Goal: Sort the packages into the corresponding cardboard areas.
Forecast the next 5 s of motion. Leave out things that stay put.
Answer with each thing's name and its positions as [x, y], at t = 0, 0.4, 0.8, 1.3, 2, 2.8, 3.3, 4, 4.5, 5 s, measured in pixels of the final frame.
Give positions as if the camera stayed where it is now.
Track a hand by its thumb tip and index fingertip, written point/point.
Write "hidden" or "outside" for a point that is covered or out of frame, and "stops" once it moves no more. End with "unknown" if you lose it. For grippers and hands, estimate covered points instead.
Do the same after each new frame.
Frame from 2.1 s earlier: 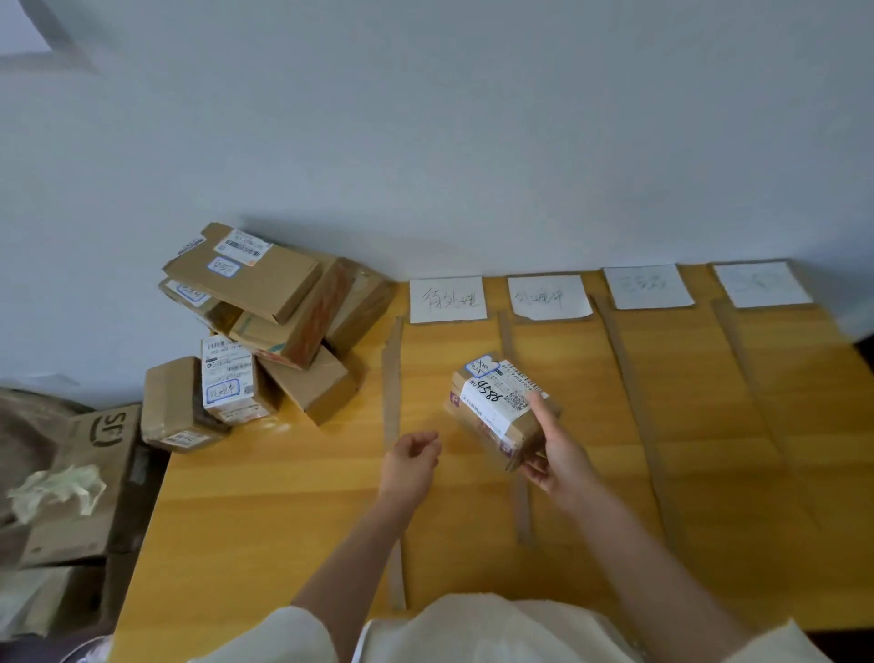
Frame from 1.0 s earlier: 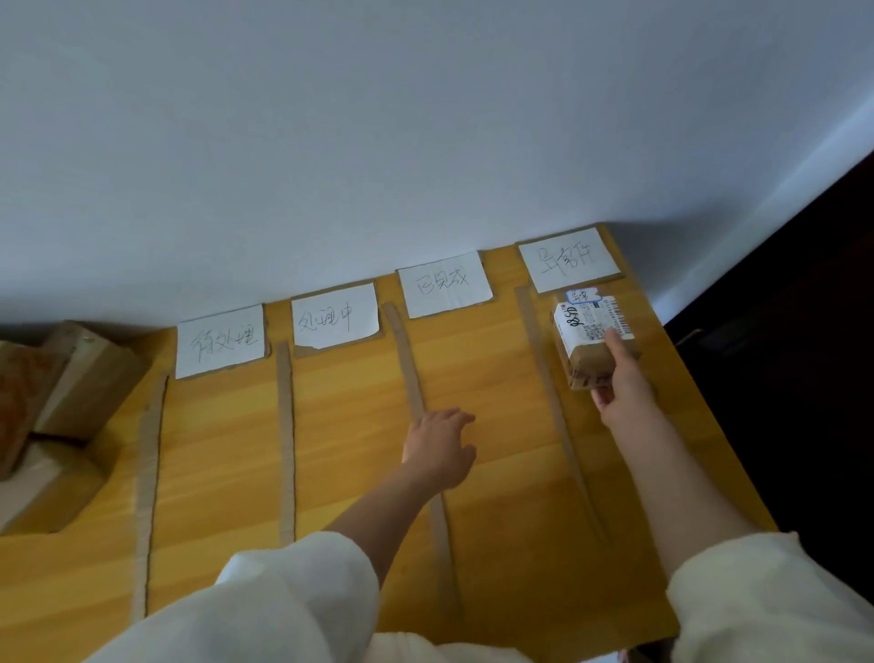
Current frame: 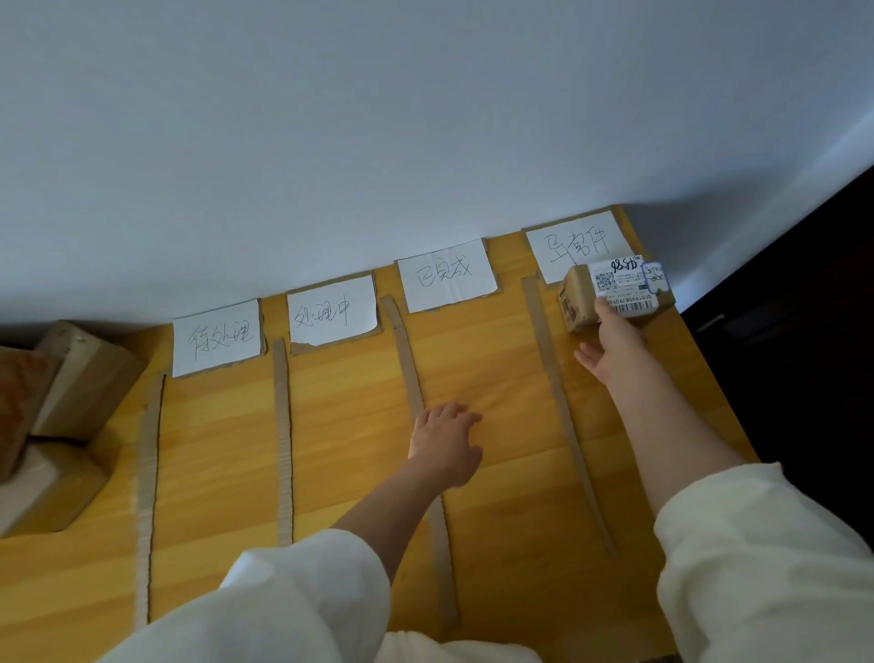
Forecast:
flat cardboard mailer box: outside outside outside outside outside outside outside [78, 424] [157, 421] [347, 402]
left hand: [482, 440]/[480, 406] [472, 430]/[472, 405] [373, 453]/[379, 440] [199, 538]/[209, 520] outside outside outside outside outside [127, 494]/[137, 466]
right hand: [594, 298]/[599, 322] [578, 310]/[575, 339] [450, 402]/[459, 422] [262, 512]/[283, 531] outside outside outside outside [55, 511]/[72, 492] [270, 470]/[276, 469]

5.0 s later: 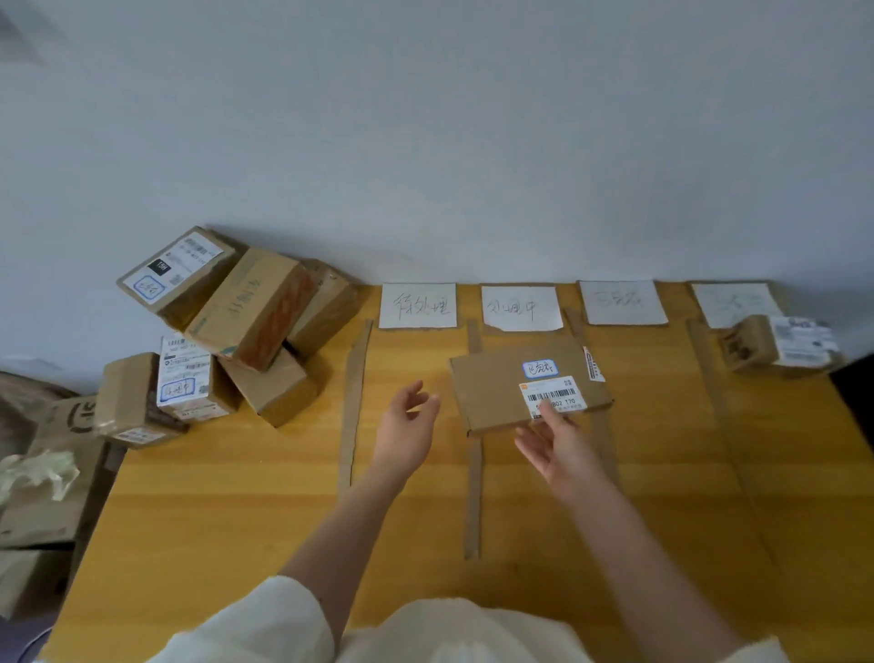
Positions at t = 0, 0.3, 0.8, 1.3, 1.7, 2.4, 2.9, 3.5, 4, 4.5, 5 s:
flat cardboard mailer box: [530, 384] [613, 403] [672, 370] [653, 358] [650, 358] [641, 354] stops
long cardboard box with red-printed tape: [253, 308] [253, 308] [253, 308] [253, 308] [253, 308] [253, 308] [253, 308] [246, 305] [260, 302] [262, 297] [268, 333]
left hand: [434, 391]/[420, 377] [513, 421]/[499, 403] [556, 439]/[543, 415] [561, 447]/[543, 421] [565, 452]/[546, 427] [435, 431]/[427, 417] [255, 432]/[243, 418] [160, 389]/[128, 368] [161, 390]/[145, 376] [152, 389]/[131, 370] [206, 370]/[204, 352]
right hand: [536, 404]/[532, 406] [633, 412]/[624, 415] [684, 384]/[681, 386] [667, 366]/[661, 373] [665, 378]/[659, 384] [516, 397]/[504, 407] [329, 385]/[330, 392] [203, 303]/[263, 266] [191, 320]/[265, 266] [218, 305]/[287, 266] [289, 319]/[264, 320]

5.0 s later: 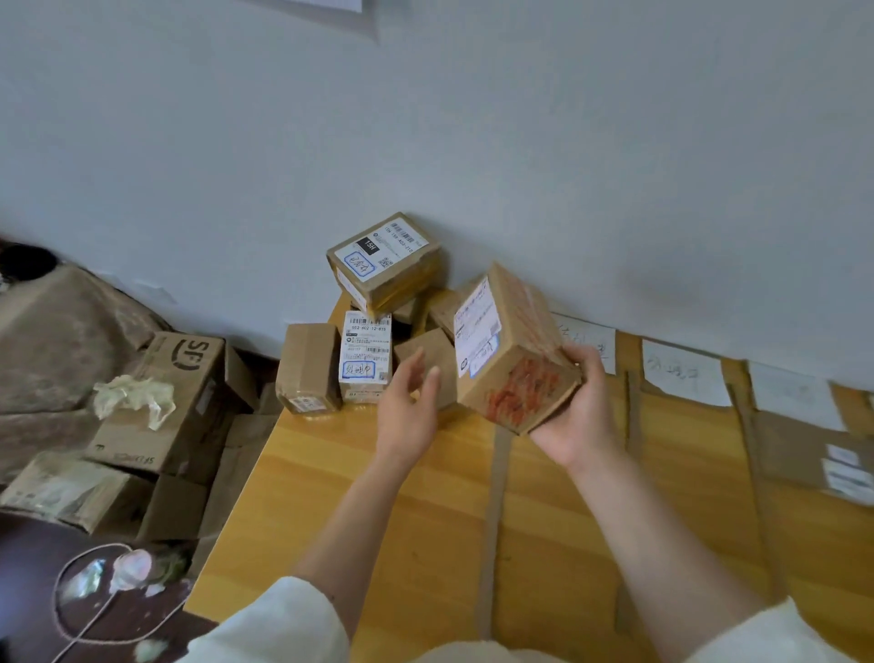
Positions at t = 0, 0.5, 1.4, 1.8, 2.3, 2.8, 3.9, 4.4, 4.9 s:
long cardboard box with red-printed tape: [513, 349] [551, 385] [563, 424] [638, 458] [813, 547] [849, 480] [839, 450] stops
left hand: [436, 368]/[423, 347] [499, 373]/[524, 378] [581, 420]/[557, 404] [614, 471]/[592, 464] [726, 534]/[690, 516] [751, 547]/[717, 530] [659, 510]/[635, 499] [455, 468]/[441, 455] [404, 472]/[387, 446]
right hand: [554, 344]/[521, 337] [619, 402]/[564, 382] [639, 450]/[597, 447] [730, 482]/[684, 481] outside outside [716, 502]/[711, 509] [515, 448]/[535, 428] [422, 411]/[474, 365]

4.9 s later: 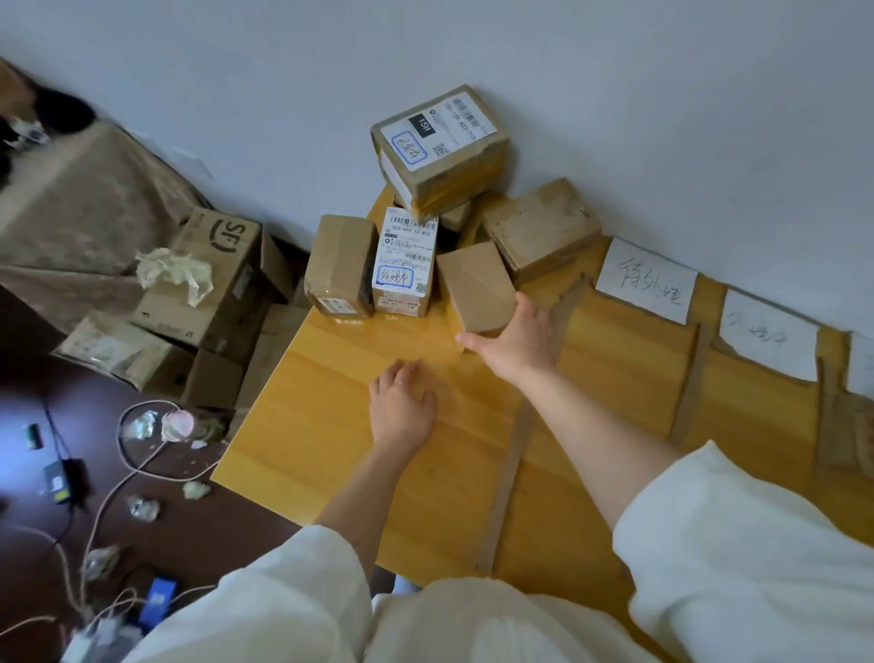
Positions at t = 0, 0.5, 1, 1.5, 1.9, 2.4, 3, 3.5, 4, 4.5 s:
small cardboard box with yellow tape: [479, 290] [481, 313] [533, 338] [611, 370] [637, 380] [641, 406] [709, 436] [786, 414] [780, 403] [781, 398]
left hand: [429, 391]/[414, 361] [417, 390]/[406, 361] [453, 388]/[440, 364] [587, 383]/[614, 391] [640, 397]/[640, 393] [656, 418]/[623, 401] [642, 431]/[615, 420] [648, 451]/[615, 426] [640, 448]/[609, 425] [621, 448]/[603, 433]
right hand: [458, 332]/[523, 290] [470, 339]/[534, 298] [547, 383]/[586, 347] [709, 417]/[644, 403] [757, 433]/[668, 427] [707, 462]/[668, 453] [767, 478]/[721, 493] [814, 428]/[770, 443] [783, 414]/[749, 427] [703, 448]/[696, 454]

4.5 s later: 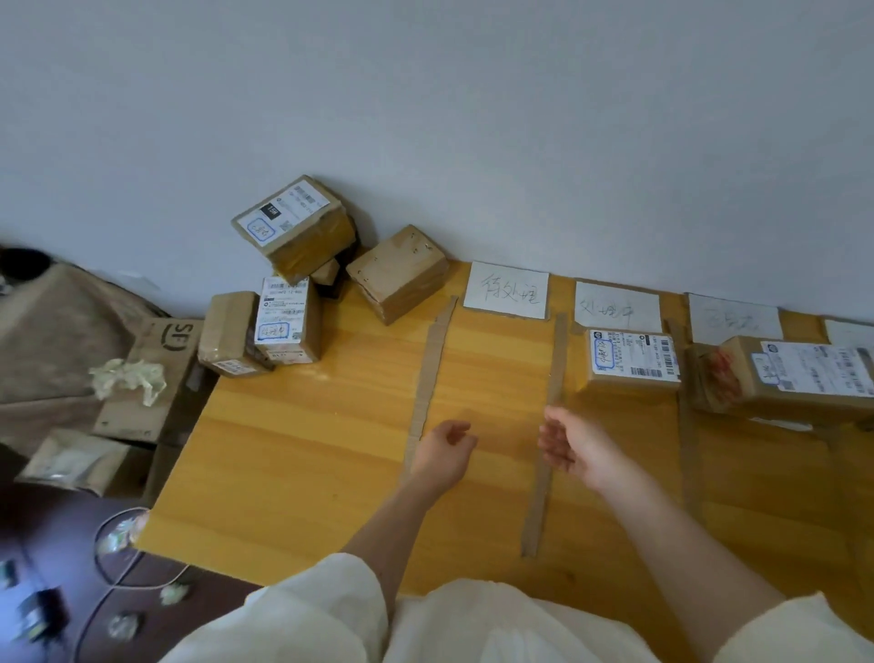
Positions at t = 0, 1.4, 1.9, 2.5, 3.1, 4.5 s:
cardboard box with black 15H label: [292, 227] [302, 230] [318, 228] [363, 266] [411, 301] [749, 479]
left hand: [474, 430]/[467, 423] [228, 223]/[216, 215] [254, 226]/[252, 218] [291, 277]/[297, 273] [337, 316]/[344, 308] [620, 511]/[599, 471]
right hand: [545, 414]/[541, 421] [275, 234]/[311, 242] [297, 232]/[334, 228] [349, 253]/[372, 261] [402, 298]/[422, 306] [844, 511]/[815, 506]

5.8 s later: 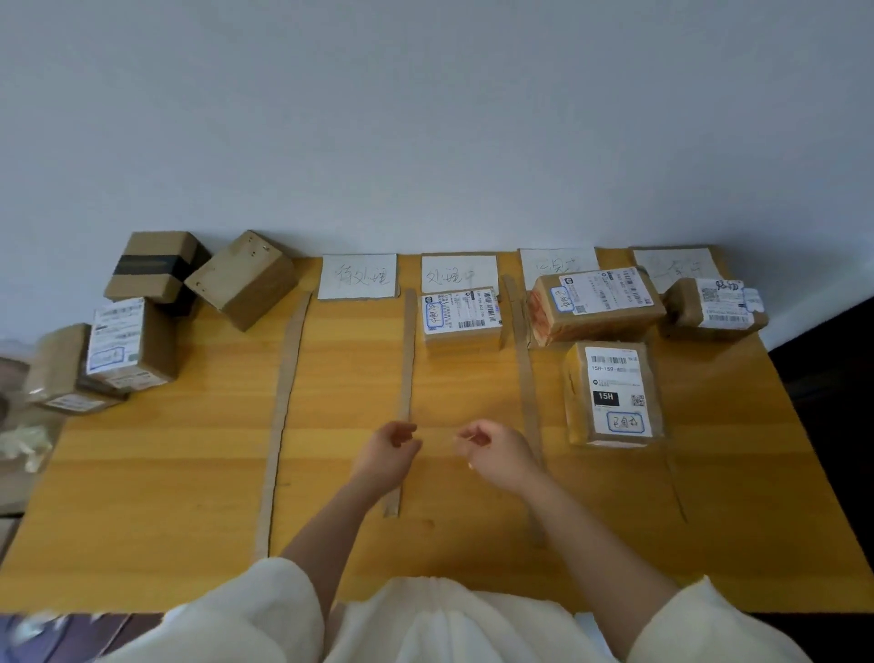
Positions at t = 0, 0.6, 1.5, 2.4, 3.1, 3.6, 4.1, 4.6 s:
narrow cardboard box covered by a white label: [131, 343] [131, 343] [127, 339] [162, 362] [193, 374] [256, 373] [412, 401] [470, 396]
left hand: [418, 435]/[414, 426] [193, 448]/[195, 438] [108, 439]/[89, 425] [118, 438]/[120, 424] [137, 383]/[174, 392] [178, 380]/[227, 387] [309, 435]/[309, 427] [327, 453]/[322, 441]
right hand: [453, 436]/[455, 437] [243, 423]/[260, 430] [73, 363]/[107, 319] [107, 399]/[167, 339] [171, 371]/[193, 371] [242, 372]/[247, 382] [401, 400]/[394, 418] [449, 394]/[460, 411]

